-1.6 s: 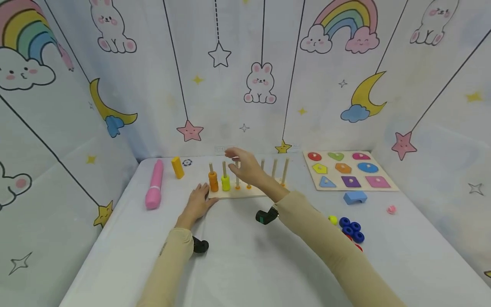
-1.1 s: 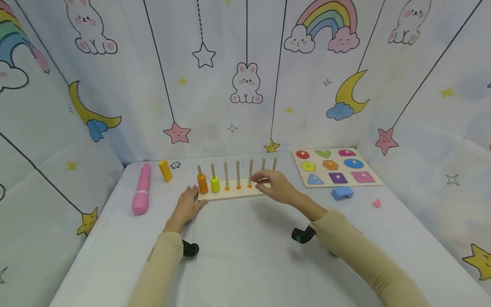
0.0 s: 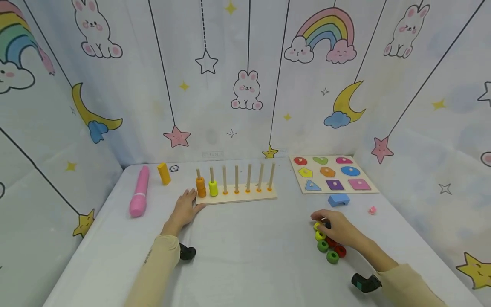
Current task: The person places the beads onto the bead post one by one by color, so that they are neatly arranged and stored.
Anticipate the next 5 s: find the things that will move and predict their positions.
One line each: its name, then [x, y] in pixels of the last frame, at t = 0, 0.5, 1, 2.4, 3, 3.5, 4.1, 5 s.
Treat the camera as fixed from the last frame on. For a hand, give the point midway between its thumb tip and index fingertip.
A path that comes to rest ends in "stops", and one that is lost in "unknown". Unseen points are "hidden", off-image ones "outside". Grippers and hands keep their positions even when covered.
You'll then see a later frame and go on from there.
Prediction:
yellow bead: [317, 226] [317, 226] [316, 209] [222, 163] [211, 164] [212, 180] stops
right hand: [316, 224] [319, 225] [317, 211] [222, 163] [210, 165] [227, 163] [292, 198] [312, 235]

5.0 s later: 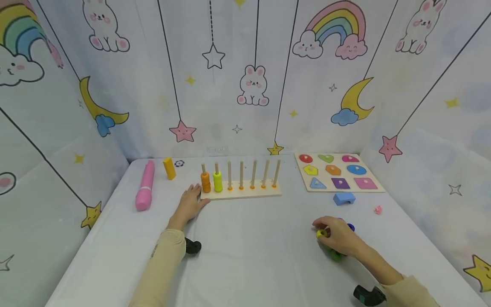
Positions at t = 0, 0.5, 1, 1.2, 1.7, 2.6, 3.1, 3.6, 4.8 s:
yellow bead: [321, 234] [314, 215] [284, 183] [260, 171] [218, 161] [217, 171] stops
blue bead: [340, 222] [340, 222] [340, 222] [340, 222] [340, 222] [340, 222] hidden hidden [315, 199]
right hand: [317, 233] [315, 216] [283, 184] [259, 172] [217, 160] [231, 161] [293, 186] [332, 214] [315, 197]

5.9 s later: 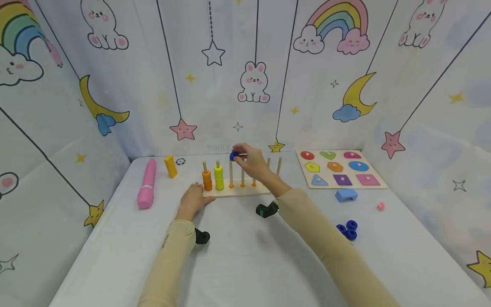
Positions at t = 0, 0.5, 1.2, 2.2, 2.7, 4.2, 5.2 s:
blue bead: [234, 156] [231, 185] stops
blue bead: [351, 225] [351, 225] hidden [353, 226] [346, 213] [262, 174] [230, 179]
right hand: [235, 153] [230, 154] [302, 189] [355, 227] [347, 213] [262, 171] [233, 154]

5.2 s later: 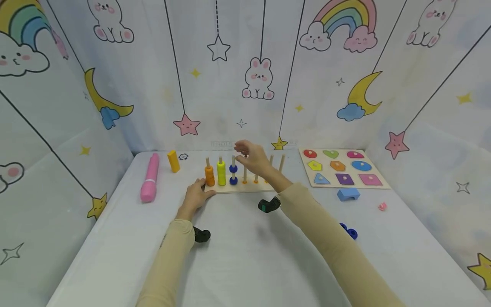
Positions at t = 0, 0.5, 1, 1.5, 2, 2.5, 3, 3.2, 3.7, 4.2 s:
blue bead: [343, 226] [343, 226] [343, 226] [342, 227] [331, 211] [300, 190] [263, 166] [248, 159] [234, 154] [233, 172]
right hand: [236, 151] [277, 169] [334, 211] [342, 225] [333, 208] [301, 189] [263, 165] [248, 157] [233, 152] [242, 157]

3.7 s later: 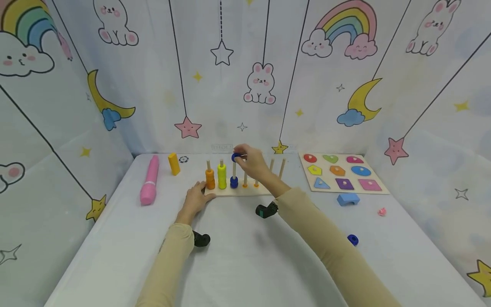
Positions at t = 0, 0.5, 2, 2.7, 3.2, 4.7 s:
blue bead: [236, 157] [234, 176] stops
blue bead: [352, 240] [352, 240] [352, 240] [342, 221] [294, 193] [234, 171]
right hand: [235, 155] [244, 160] [343, 230] [341, 223] [293, 196] [244, 156]

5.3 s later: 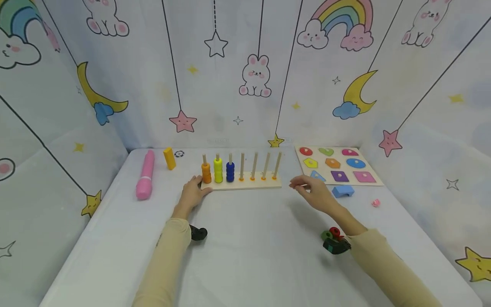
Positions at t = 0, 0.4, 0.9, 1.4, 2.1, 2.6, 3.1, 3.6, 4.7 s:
green bead: [327, 235] [327, 235] [327, 235] [327, 235] [325, 236] [308, 205] [258, 164] [243, 153] [243, 178]
right hand: [295, 185] [321, 217] [330, 234] [344, 236] [324, 239] [308, 205] [259, 163] [242, 151] [322, 206]

